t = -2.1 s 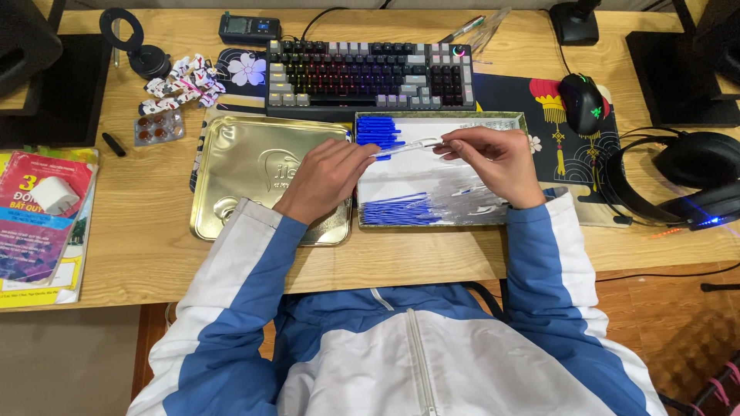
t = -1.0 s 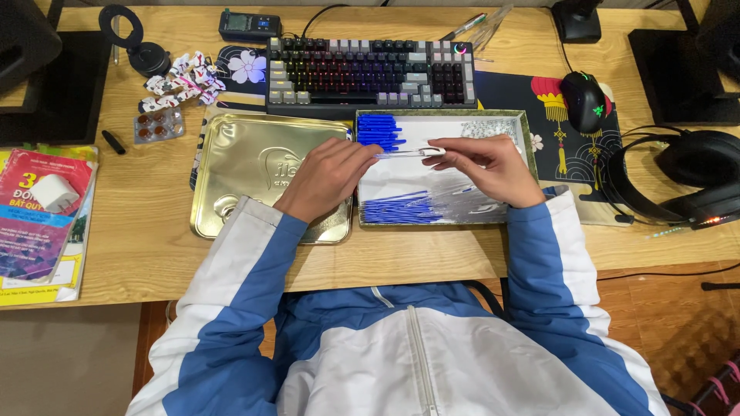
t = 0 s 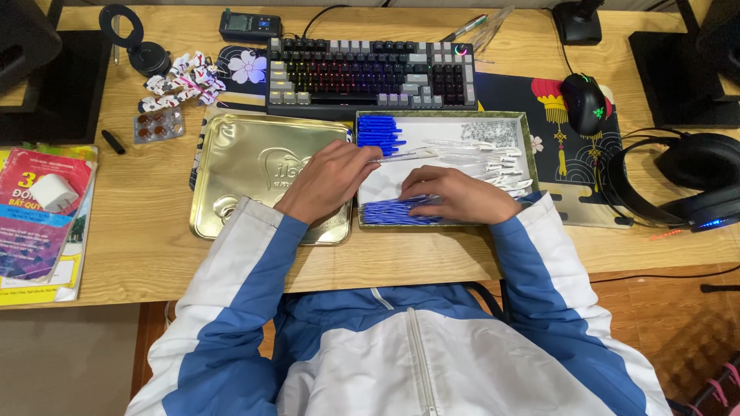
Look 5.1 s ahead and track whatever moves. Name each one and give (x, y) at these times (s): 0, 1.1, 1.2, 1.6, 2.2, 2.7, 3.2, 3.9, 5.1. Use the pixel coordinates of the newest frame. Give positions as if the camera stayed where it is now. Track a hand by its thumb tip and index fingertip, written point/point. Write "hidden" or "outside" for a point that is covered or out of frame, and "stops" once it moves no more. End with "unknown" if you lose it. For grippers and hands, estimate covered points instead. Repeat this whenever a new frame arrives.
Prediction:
clear pen barrel with white clip: (405, 156) (404, 155) (404, 155) (405, 156) (405, 157) (400, 148) (388, 133) (387, 128) (392, 135)
thin blue ink refill: hidden hidden hidden hidden hidden (401, 188) (475, 116) (468, 123) (461, 131)
left hand: (375, 166)/(382, 158) (373, 167)/(382, 157) (374, 166)/(382, 158) (374, 165)/(381, 157) (373, 166)/(383, 156) (371, 158)/(377, 151) (361, 147)/(366, 137) (358, 144)/(362, 134) (359, 146)/(367, 138)
right hand: (409, 214)/(400, 201) (435, 202)/(428, 199) (432, 203)/(426, 199) (410, 206)/(409, 199) (411, 203)/(412, 201) (416, 191)/(412, 190) (514, 113)/(497, 116) (506, 121)/(489, 127) (496, 122)/(481, 136)

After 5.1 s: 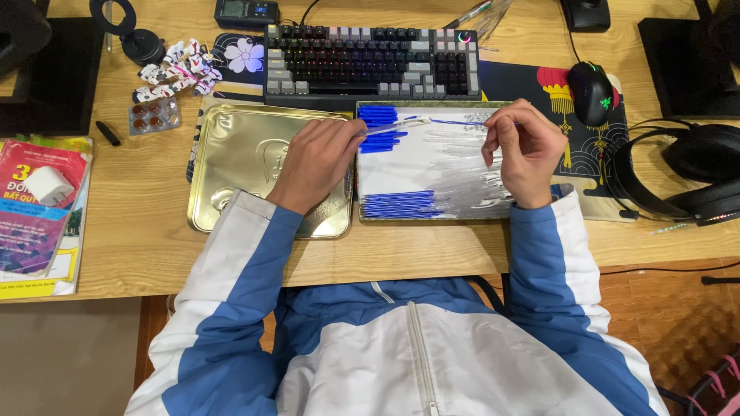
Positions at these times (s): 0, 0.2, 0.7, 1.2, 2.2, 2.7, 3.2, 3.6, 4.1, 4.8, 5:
clear pen barrel with white clip: (393, 126) (391, 126) (396, 132) (396, 136) (402, 135) (400, 135) (394, 128) (396, 127) (395, 130) (388, 142) (385, 141)
thin blue ink refill: (465, 122) (464, 121) (392, 134) hidden hidden hidden hidden hidden hidden hidden hidden
blue pen plunger: hidden hidden hidden hidden hidden (379, 174) (436, 134) (463, 112) (452, 120) (439, 139) (425, 140)
left hand: (359, 138)/(368, 130) (357, 136)/(367, 125) (365, 146)/(376, 133) (366, 148)/(377, 135) (369, 149)/(378, 136) (366, 148)/(376, 138) (364, 144)/(372, 133) (364, 142)/(371, 132) (363, 144)/(370, 134) (355, 147)/(357, 147) (350, 149)/(350, 153)
right hand: (501, 113)/(486, 127) (513, 111)/(497, 125) (451, 150)/(461, 92) (394, 162)/(392, 153) (377, 176)/(373, 166) (377, 176)/(379, 171) (425, 138)/(421, 132) (460, 109)/(454, 107) (438, 125)/(435, 118) (424, 144)/(420, 132) (422, 149)/(409, 135)

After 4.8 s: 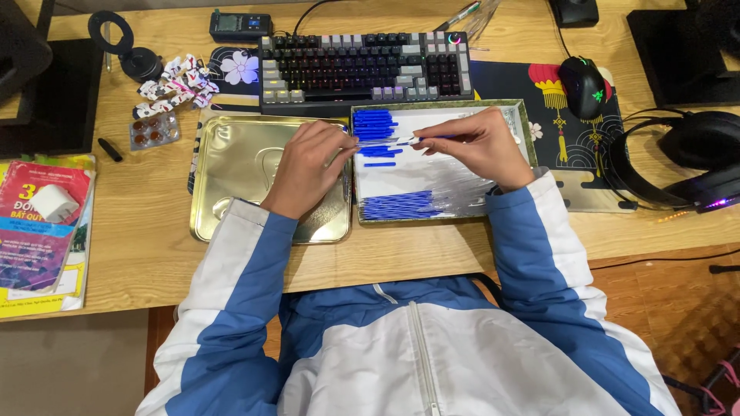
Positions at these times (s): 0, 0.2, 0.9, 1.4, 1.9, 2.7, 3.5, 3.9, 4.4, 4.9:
clear pen barrel with white clip: (385, 144) (381, 140) (383, 141) (401, 169) (386, 151) (387, 144) (334, 147) (334, 146) (331, 138) (331, 138)
blue pen plunger: (435, 139) (421, 141) hidden hidden hidden (431, 145) (340, 127) (342, 127) hidden hidden
left hand: (353, 150)/(355, 150) (348, 153)/(348, 157) (364, 155)/(369, 157) (379, 168)/(384, 163) (372, 158)/(374, 155) (368, 159)/(376, 148) (337, 184)/(327, 143) (343, 174)/(333, 145) (344, 166)/(342, 141) (343, 161)/(341, 138)
right hand: (421, 145)/(415, 133) (418, 150)/(405, 136) (406, 150)/(377, 127) (455, 132)/(395, 145) (384, 165)/(375, 159) (398, 150)/(391, 143) (402, 146)/(397, 148) (426, 143)/(426, 146) (462, 179)/(454, 169) (463, 171)/(459, 167)

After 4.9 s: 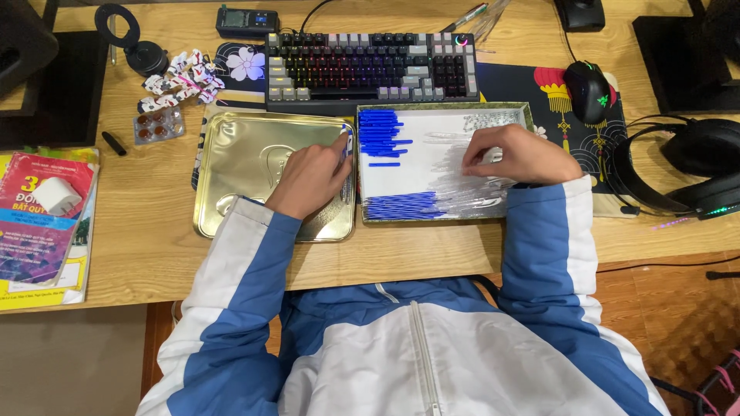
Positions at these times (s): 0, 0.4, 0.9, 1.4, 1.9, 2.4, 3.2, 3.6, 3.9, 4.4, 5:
clear pen barrel with white clip: hidden (466, 145) (451, 154) (413, 162) (414, 158) (410, 157) (394, 123) (395, 125) (396, 124) (399, 129) (400, 135)
left hand: (349, 161)/(347, 137) (344, 154)/(350, 143) (348, 150)/(354, 142) (377, 170)/(389, 157) (370, 159)/(382, 152) (374, 164)/(384, 154) (361, 143)/(369, 132) (363, 146)/(370, 135) (363, 144)/(370, 136) (366, 148)/(372, 140) (367, 153)/(377, 145)
right hand: (468, 172)/(464, 168) (463, 152)/(456, 132) (443, 158)/(437, 148) (415, 166)/(401, 159) (416, 162)/(406, 154) (413, 161)/(403, 154) (415, 163)/(410, 157) (413, 187)/(410, 182) (470, 134)/(468, 127) (499, 129)/(497, 121) (472, 120)/(470, 106)

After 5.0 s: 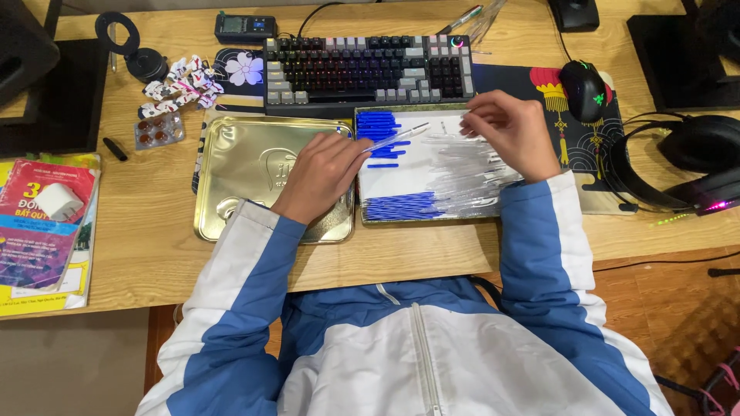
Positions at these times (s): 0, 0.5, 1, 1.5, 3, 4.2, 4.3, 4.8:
thin blue ink refill: hidden hidden hidden hidden (405, 193) (486, 102) (480, 105) (392, 137)
right hand: (467, 120)/(465, 107) (439, 135)/(435, 129) (440, 139)/(435, 132) (438, 142)/(433, 139) (403, 197)/(399, 196) (492, 100)/(487, 97) (484, 102)/(479, 100) (390, 187)/(376, 175)

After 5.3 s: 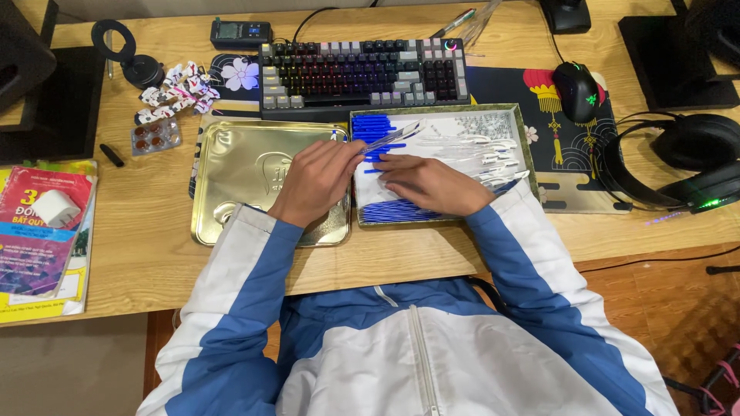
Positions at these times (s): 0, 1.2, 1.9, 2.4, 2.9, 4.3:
clear pen barrel with white clip: (391, 138) (394, 132) (393, 133) (397, 144) (397, 169) (403, 168)
blue pen plunger: hidden (400, 179) (456, 124) (452, 129) (451, 164) (432, 167)
left hand: (360, 156)/(369, 150) (362, 153)/(368, 143) (362, 154)/(370, 143) (360, 163)/(375, 150) (369, 174)/(378, 176) (369, 172)/(381, 172)
right hand: (386, 188)/(379, 184) (394, 183)/(394, 179) (437, 125)/(443, 118) (435, 134)/(437, 131) (436, 176)/(433, 169) (430, 161)/(402, 163)

